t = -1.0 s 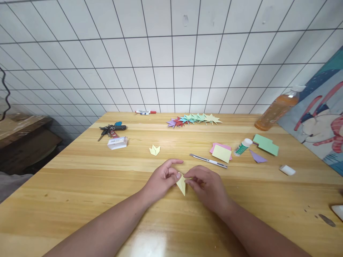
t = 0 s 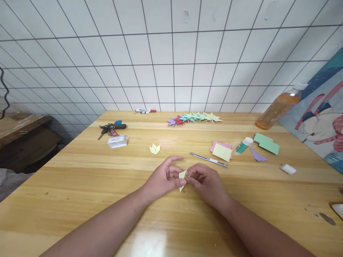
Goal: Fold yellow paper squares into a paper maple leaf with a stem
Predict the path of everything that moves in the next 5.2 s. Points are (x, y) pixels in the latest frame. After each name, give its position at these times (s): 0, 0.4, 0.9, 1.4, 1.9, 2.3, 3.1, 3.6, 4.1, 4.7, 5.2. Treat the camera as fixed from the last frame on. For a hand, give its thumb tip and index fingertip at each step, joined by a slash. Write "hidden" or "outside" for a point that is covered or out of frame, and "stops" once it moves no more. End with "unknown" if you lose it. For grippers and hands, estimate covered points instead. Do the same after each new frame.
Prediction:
folded yellow paper piece: (182, 179) (183, 176) (185, 175) (187, 177) (189, 180) (186, 178) (181, 173) (178, 169) (180, 171) (182, 180) (183, 177)
left hand: (187, 182)/(183, 161) (188, 183)/(185, 165) (188, 175)/(184, 181) (190, 181)/(187, 187) (191, 185)/(187, 191) (190, 183)/(186, 191) (184, 176)/(181, 183) (182, 171)/(181, 179) (183, 175)/(184, 181) (187, 179)/(186, 191) (187, 181)/(181, 187)
right hand: (188, 178)/(188, 180) (186, 176)/(187, 168) (185, 177)/(186, 172) (188, 172)/(191, 176) (190, 172)/(196, 180) (188, 175)/(188, 170) (190, 181)/(183, 169) (190, 180)/(181, 165) (189, 181)/(183, 176) (183, 178)/(184, 181) (186, 179)/(188, 184)

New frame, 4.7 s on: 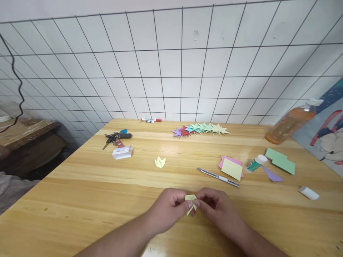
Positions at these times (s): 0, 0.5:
left hand: (197, 202)/(195, 215) (197, 204)/(189, 209)

